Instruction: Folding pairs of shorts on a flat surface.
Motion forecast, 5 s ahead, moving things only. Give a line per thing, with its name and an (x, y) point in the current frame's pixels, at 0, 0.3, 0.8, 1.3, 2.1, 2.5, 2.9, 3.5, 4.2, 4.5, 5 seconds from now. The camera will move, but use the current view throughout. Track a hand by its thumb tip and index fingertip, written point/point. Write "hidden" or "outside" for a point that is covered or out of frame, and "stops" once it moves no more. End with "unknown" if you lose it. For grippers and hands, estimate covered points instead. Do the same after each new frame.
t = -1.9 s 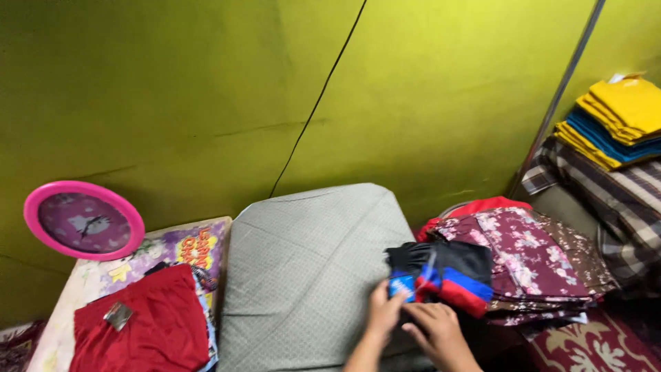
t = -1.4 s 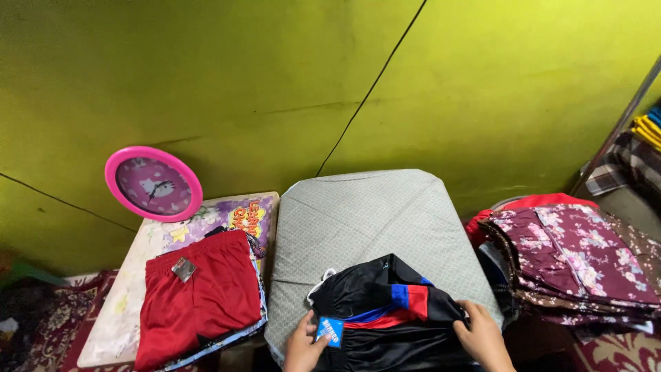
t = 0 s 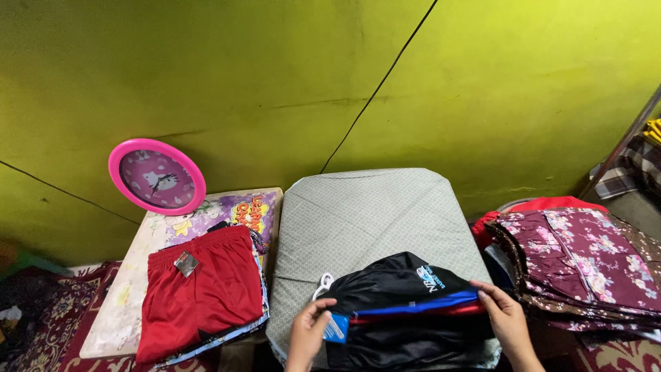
black shorts with red and blue stripes: (405, 308) (400, 304) (387, 287) (374, 242) (385, 291) (378, 292) (383, 288) (381, 288) (383, 289) (384, 287) (377, 286)
left hand: (329, 317)/(334, 302) (322, 319)/(322, 286) (318, 251)/(325, 243) (318, 290)/(327, 275) (364, 319)/(340, 282) (368, 322)/(335, 289) (370, 326)/(335, 288) stops
right hand: (482, 296)/(472, 284) (477, 299)/(474, 272) (455, 245)/(453, 239) (470, 265)/(466, 256) (371, 325)/(371, 293) (430, 295)/(446, 268) (407, 292)/(423, 262) (387, 245)/(387, 231) (366, 277)/(366, 250) (369, 266)/(374, 236) (382, 232)/(363, 212)

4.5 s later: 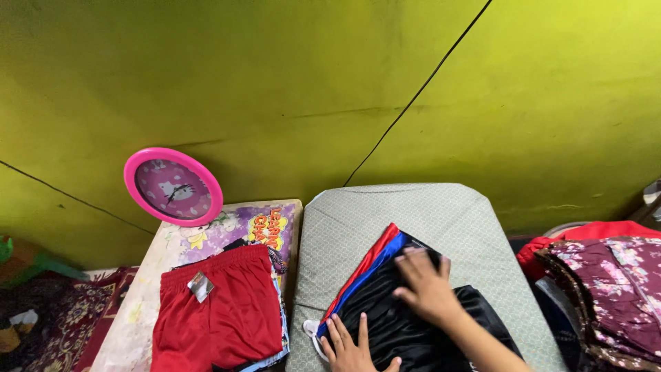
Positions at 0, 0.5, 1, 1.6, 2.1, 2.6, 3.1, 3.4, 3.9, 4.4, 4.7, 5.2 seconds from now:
black shorts with red and blue stripes: (411, 315) (402, 311) (418, 344) (414, 239) (406, 296) (411, 320) (409, 315) (410, 313) (408, 311) (405, 308) (409, 308) (409, 316)
left hand: (398, 360)/(360, 314) (397, 357)/(361, 315) (361, 350)/(349, 314) (335, 271)/(340, 253) (355, 365)/(369, 353) outside/(374, 353) (398, 365)/(357, 321) (402, 366)/(358, 319) (402, 361)/(351, 319) (404, 362)/(357, 323) (403, 363)/(357, 324) (396, 359)/(359, 324)
right hand: (394, 291)/(399, 256) (407, 250)/(386, 227) (461, 312)/(455, 301) (493, 241)/(491, 228) (507, 347)/(501, 336) (482, 355)/(485, 333) (473, 330)/(489, 296) (403, 356)/(411, 307) (403, 294)/(416, 270) (399, 270)/(399, 244) (392, 246)/(380, 232) (410, 262)/(395, 248)

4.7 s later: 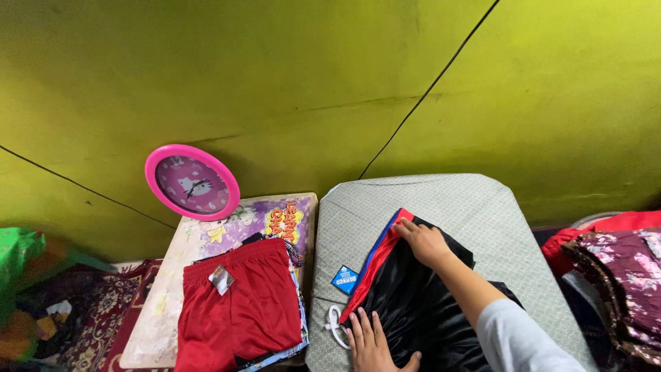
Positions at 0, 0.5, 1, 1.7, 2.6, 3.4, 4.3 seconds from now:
black shorts with red and blue stripes: (426, 300) (425, 308) (445, 344) (448, 263) (430, 313) (428, 312) (427, 304)
left hand: (418, 354)/(373, 314) (412, 350)/(374, 315) (394, 356)/(385, 320) (379, 278)/(374, 254) (365, 370)/(372, 361) (406, 353)/(374, 313) (404, 348)/(364, 312)
right hand: (408, 238)/(396, 223) (427, 253)/(411, 239) (501, 332)/(495, 320) (532, 258)/(528, 249) outside (477, 336)/(501, 303) (386, 323)/(381, 283)

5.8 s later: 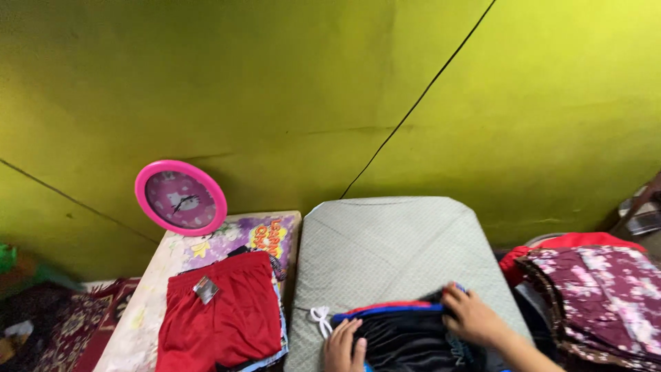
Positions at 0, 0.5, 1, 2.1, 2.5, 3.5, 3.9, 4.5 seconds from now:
black shorts with red and blue stripes: (405, 335) (408, 347) (409, 249) (405, 316) (411, 315) (396, 311) (406, 317) (411, 330)
left hand: (364, 341)/(360, 323) (348, 348)/(347, 342) (352, 286)/(365, 271) (383, 359)/(345, 319) (376, 352)/(344, 322) (390, 363)/(346, 323) (384, 357)/(343, 320) (370, 354)/(361, 344)
right hand: (445, 319)/(442, 301) (478, 346)/(461, 334) (490, 254)/(495, 252) (429, 352)/(436, 311) (368, 354)/(367, 309) (390, 270)/(391, 248) (457, 311)/(451, 289) (481, 343)/(478, 323)

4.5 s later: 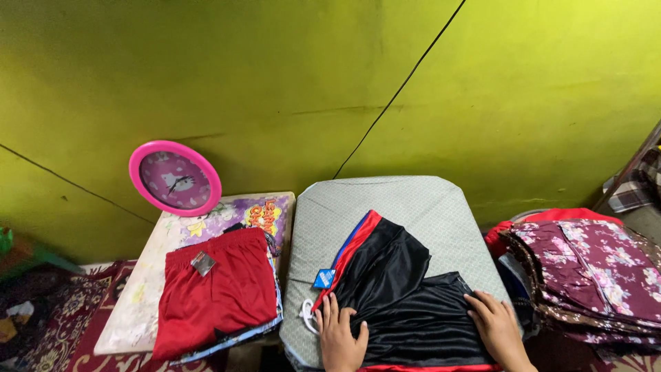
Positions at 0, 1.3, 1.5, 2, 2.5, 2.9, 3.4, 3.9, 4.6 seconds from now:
black shorts with red and blue stripes: (403, 303) (403, 309) (402, 309) (396, 310) (396, 309) (396, 313) (411, 221) (410, 298) (412, 314)
left hand: (363, 326)/(355, 317) (364, 360)/(361, 356) (365, 361)/(361, 358) (356, 360)/(349, 357) (358, 360)/(345, 362) (342, 358)/(336, 354) (339, 250)/(351, 238) (354, 340)/(357, 342) (344, 286)/(352, 271)
right hand: (468, 314)/(467, 296) (480, 334)/(475, 327) (489, 327)/(486, 319) (426, 270)/(422, 266) (402, 282)/(402, 279) (423, 272)/(418, 267) (488, 212)/(487, 203) (481, 335)/(474, 321) (447, 275)/(428, 253)

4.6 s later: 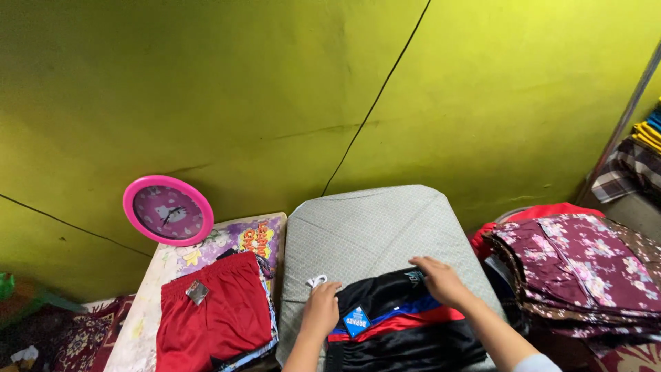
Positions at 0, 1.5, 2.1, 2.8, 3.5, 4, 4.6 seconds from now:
left hand: (333, 300)/(340, 285) (379, 349)/(350, 310) (382, 350)/(350, 313) (373, 344)/(350, 312) (370, 340)/(349, 305) (374, 341)/(351, 309) (351, 333)/(338, 306)
right hand: (433, 281)/(412, 261) (415, 319)/(437, 287) (392, 311)/(392, 282) (482, 353)/(467, 345) (389, 339)/(399, 301) (386, 317)/(394, 281) (370, 355)/(357, 327)

